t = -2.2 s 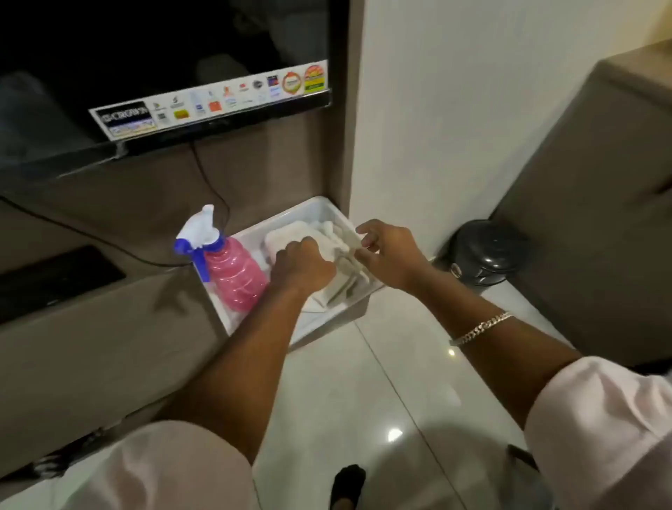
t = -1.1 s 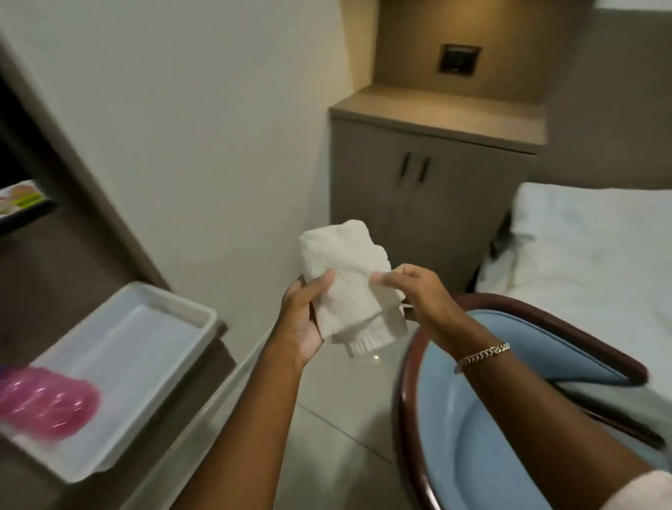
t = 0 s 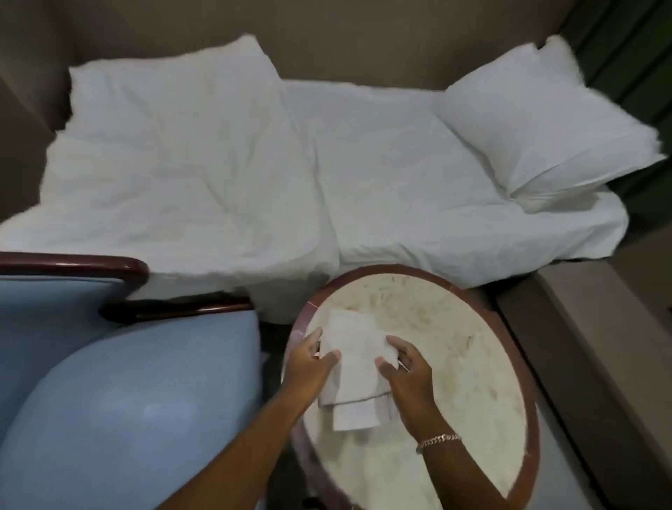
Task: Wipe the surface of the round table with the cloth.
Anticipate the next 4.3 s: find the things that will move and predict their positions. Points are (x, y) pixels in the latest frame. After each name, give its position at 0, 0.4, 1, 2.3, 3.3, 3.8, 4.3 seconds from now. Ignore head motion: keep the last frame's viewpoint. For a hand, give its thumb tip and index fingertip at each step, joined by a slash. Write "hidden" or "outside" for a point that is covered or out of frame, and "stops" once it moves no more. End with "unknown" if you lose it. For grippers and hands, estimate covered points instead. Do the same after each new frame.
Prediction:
white cloth: (355, 369) (378, 344) (385, 288) (316, 338) (320, 427) (445, 481) (498, 471)
left hand: (337, 354)/(321, 332) (353, 365)/(337, 345) (344, 339)/(322, 314) (334, 335)/(322, 316) (260, 395)/(273, 388) (333, 433)/(311, 397) (391, 382)/(367, 349)
right hand: (378, 362)/(384, 341) (353, 340)/(356, 314) (371, 280)/(385, 264) (362, 342)/(366, 316) (277, 443)/(295, 393) (413, 495)/(423, 445) (467, 469)/(489, 433)

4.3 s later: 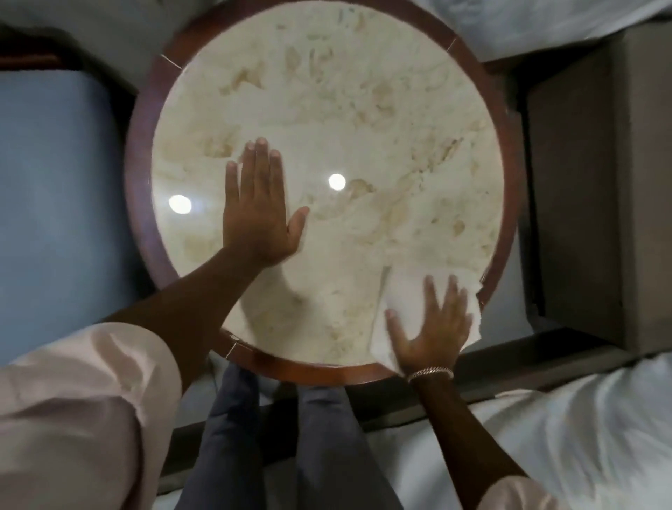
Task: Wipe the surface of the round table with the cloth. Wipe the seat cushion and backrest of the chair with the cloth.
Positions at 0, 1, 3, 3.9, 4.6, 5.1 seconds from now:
white cloth: (425, 315) (285, 275) (19, 281) outside (54, 291) outside
left hand: (304, 207)/(271, 155) (54, 276)/(21, 225) outside outside outside outside
right hand: (390, 310)/(432, 275) (278, 271)/(264, 227) outside/(17, 226) outside (104, 321)/(40, 329) outside

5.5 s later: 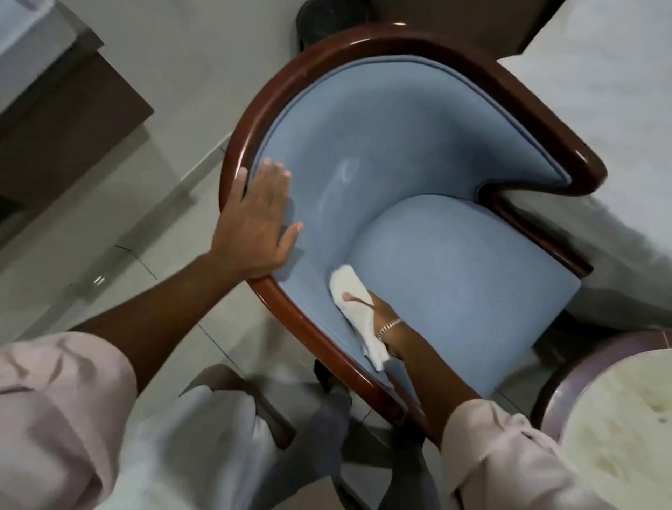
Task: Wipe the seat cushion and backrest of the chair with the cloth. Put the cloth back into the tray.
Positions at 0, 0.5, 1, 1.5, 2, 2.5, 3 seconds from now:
white cloth: (357, 310) (319, 206) (323, 223) (354, 210) (279, 147) outside outside
left hand: (296, 223)/(281, 173) (295, 202)/(282, 147) (298, 205)/(282, 155) (298, 208)/(281, 161) (277, 132)/(288, 130) outside outside
right hand: (402, 268)/(401, 265) (312, 183)/(340, 179) (317, 204)/(342, 196) (353, 192)/(379, 197) (284, 127)/(303, 115) outside outside/(5, 5)

